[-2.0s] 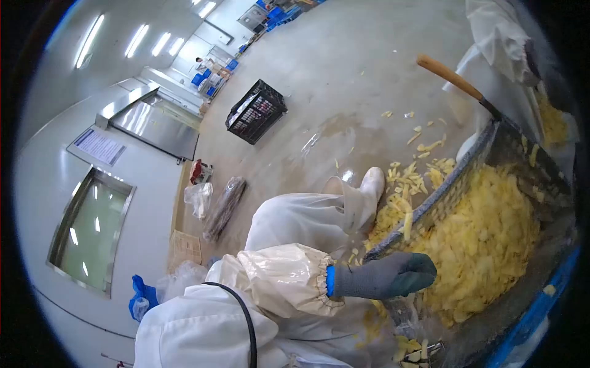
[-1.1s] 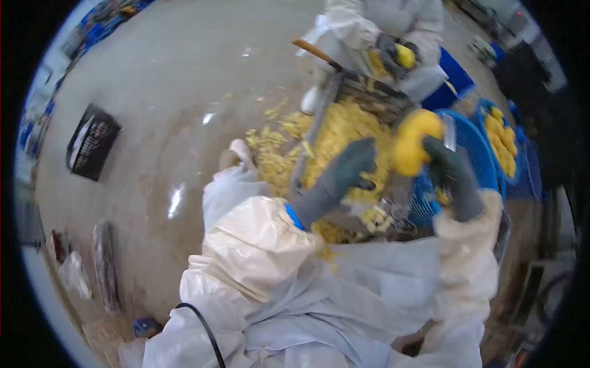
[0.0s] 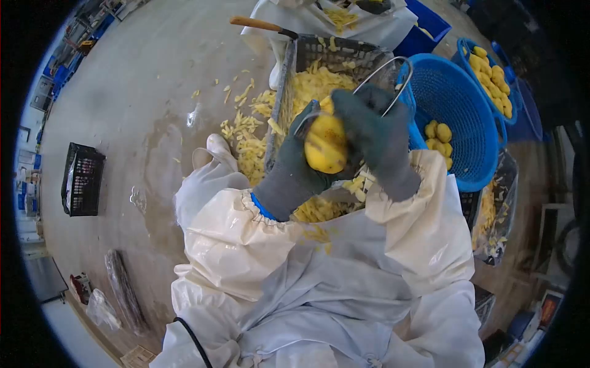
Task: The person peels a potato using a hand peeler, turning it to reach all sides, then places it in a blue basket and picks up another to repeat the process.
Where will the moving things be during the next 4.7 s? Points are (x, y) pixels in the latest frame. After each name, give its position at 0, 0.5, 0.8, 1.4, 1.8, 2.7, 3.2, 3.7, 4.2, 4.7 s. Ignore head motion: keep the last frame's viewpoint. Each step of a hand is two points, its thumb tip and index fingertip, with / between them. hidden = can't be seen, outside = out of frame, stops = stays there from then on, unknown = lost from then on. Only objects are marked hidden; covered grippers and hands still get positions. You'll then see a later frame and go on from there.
large yellow potato: (325, 140) (329, 143) (325, 140) (324, 150) (327, 148) (330, 152) (326, 155) (323, 153) (323, 152) (321, 144)
metal wire-handled peeler: (355, 115) (369, 104) (372, 116) (362, 118) (370, 113) (405, 99) (382, 112) (385, 106) (400, 96) (370, 114)
left hand: (312, 110)/(340, 119) (315, 127)/(336, 122) (337, 156)/(328, 117) (330, 174)/(313, 122) (318, 150)/(313, 125) (332, 160)/(330, 122) (319, 158)/(331, 130) (331, 162)/(320, 123) (300, 125)/(335, 125) (290, 108)/(340, 123)
right hand: (347, 94)/(348, 103) (360, 88)/(360, 89) (364, 89)/(357, 91) (352, 93)/(359, 100) (364, 89)/(368, 98) (400, 75)/(386, 79) (392, 79)/(381, 92) (380, 85)/(381, 96) (396, 77)/(389, 77) (380, 88)/(370, 87)

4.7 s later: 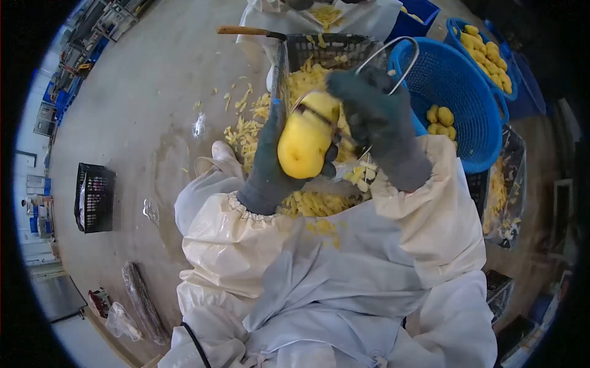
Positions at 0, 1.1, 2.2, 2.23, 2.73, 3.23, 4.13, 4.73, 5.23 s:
large yellow potato: (307, 135) (308, 136) (307, 133) (309, 134) (305, 139) (310, 137) (318, 142) (318, 139) (320, 147)
metal wire-handled peeler: (350, 99) (391, 78) (357, 95) (344, 104) (332, 117) (368, 88) (385, 82) (364, 97) (382, 85)
left hand: (272, 104)/(324, 113) (280, 104)/(326, 108) (285, 106)/(329, 112) (286, 107)/(330, 113) (280, 109)/(321, 112) (299, 124)/(328, 118) (330, 158)/(327, 120) (333, 163)/(322, 115) (317, 152)/(333, 119)
right hand: (355, 72)/(346, 73) (364, 66)/(363, 67) (352, 77)/(355, 85) (345, 83)/(349, 90) (329, 89)/(335, 100) (357, 74)/(360, 84) (370, 75)/(366, 68) (361, 79)/(357, 83) (367, 76)/(364, 71)

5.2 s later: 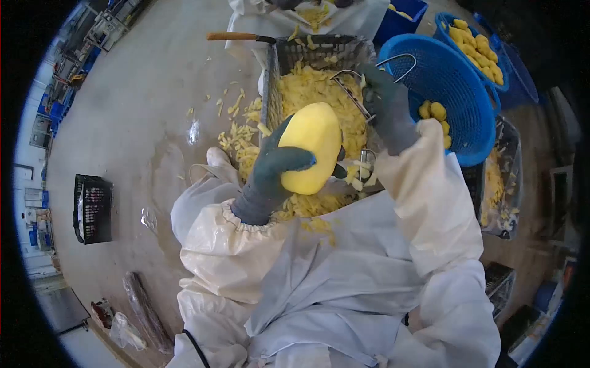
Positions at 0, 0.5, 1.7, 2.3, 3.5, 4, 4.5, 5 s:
large yellow potato: (311, 147) (298, 137) (304, 135) (299, 139) (296, 135) (307, 141) (305, 133) (311, 141)
metal wire-handled peeler: (371, 83) (327, 120) (354, 93) (369, 81) (330, 107) (372, 90) (384, 78) (343, 103)
left hand: (307, 152)/(323, 119) (281, 112)/(316, 117) (285, 117)/(318, 116) (293, 131)/(312, 116) (295, 137)/(300, 117) (276, 112)/(310, 109) (279, 117)/(305, 107) (310, 146)/(321, 123)
right hand: (355, 75)/(351, 71) (318, 99)/(320, 101) (351, 74)/(346, 72) (350, 74)/(346, 72) (318, 99)/(323, 101) (367, 80)/(369, 76) (368, 83)/(361, 77) (348, 80)/(341, 82)

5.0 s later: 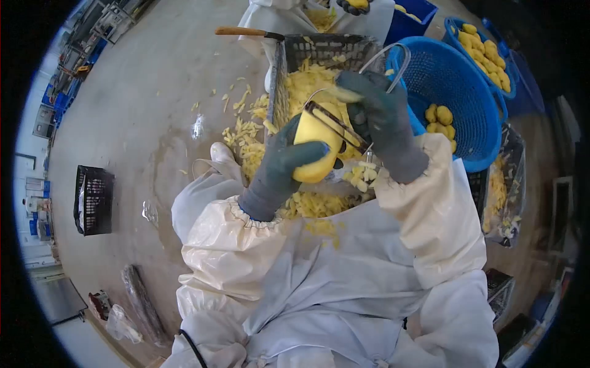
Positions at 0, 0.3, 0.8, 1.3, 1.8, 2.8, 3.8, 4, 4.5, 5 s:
large yellow potato: (318, 141) (319, 143) (310, 145) (307, 143) (306, 137) (316, 151) (319, 149) (316, 148) (317, 151) (306, 139)
metal wire-handled peeler: (352, 103) (356, 94) (344, 103) (378, 85) (372, 85) (359, 94) (377, 82) (354, 92) (367, 86) (342, 106)
left hand: (317, 145)/(329, 123) (327, 159)/(325, 123) (289, 114)/(330, 126) (281, 109)/(323, 116) (287, 114)/(326, 115) (317, 164)/(329, 133) (301, 125)/(333, 131) (314, 146)/(331, 135) (319, 157)/(330, 139) (278, 110)/(314, 117)
right hand: (358, 80)/(350, 82) (357, 81)/(349, 84) (336, 88)/(342, 98) (352, 82)/(355, 74) (367, 70)/(364, 75) (357, 81)/(351, 84) (362, 74)/(364, 73) (355, 76)/(355, 82) (357, 73)/(358, 82) (331, 100)/(332, 99)

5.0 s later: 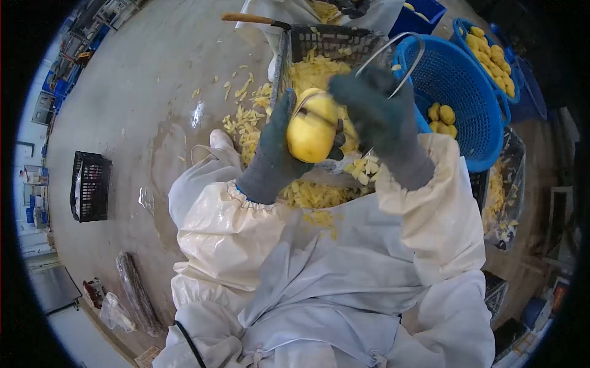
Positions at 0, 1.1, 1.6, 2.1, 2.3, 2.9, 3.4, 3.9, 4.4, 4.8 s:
large yellow potato: (312, 126) (310, 125) (329, 107) (329, 133) (332, 135) (324, 133) (318, 123) (320, 129) (322, 130) (319, 125)
metal wire-handled peeler: (352, 94) (391, 79) (371, 86) (391, 73) (380, 75) (362, 90) (380, 80) (392, 74) (383, 78) (359, 85)
left hand: (284, 95)/(321, 104) (299, 105)/(314, 100) (334, 128)/(314, 95) (346, 151)/(344, 125) (349, 160)/(345, 129) (325, 140)/(334, 125) (320, 123)/(326, 103) (316, 124)/(327, 109) (326, 131)/(336, 114) (327, 129)/(334, 114)
right hand: (342, 87)/(343, 86) (371, 71)/(370, 83) (351, 93)/(342, 87) (371, 55)/(371, 66) (369, 66)/(370, 67) (359, 74)/(358, 65) (388, 77)/(382, 66) (375, 76)/(368, 63) (377, 62)/(374, 65) (361, 67)/(355, 71)

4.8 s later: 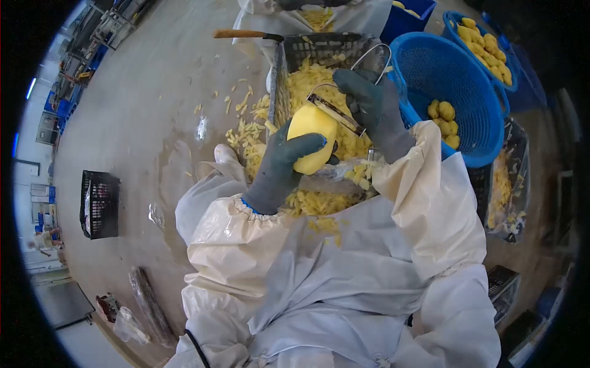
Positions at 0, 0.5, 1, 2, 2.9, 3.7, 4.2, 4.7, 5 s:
large yellow potato: (312, 137) (309, 136) (310, 140) (297, 130) (306, 137) (304, 143) (299, 136) (306, 139) (299, 139)
metal wire-handled peeler: (348, 94) (342, 108) (370, 84) (380, 75) (377, 81) (370, 85) (361, 83) (342, 102) (357, 89)
left hand: (319, 141)/(326, 125) (323, 160)/(309, 119) (330, 167)/(313, 120) (289, 130)/(302, 115) (291, 136)/(325, 121) (285, 136)/(325, 121) (290, 133)/(324, 121) (281, 116)/(324, 123) (277, 112)/(323, 124)
right hand: (348, 75)/(344, 79) (346, 77)/(347, 84) (365, 84)/(360, 79) (367, 73)/(362, 61) (366, 72)/(364, 70) (367, 71)/(360, 77) (353, 75)/(352, 78) (343, 76)/(344, 86) (352, 76)/(347, 76)

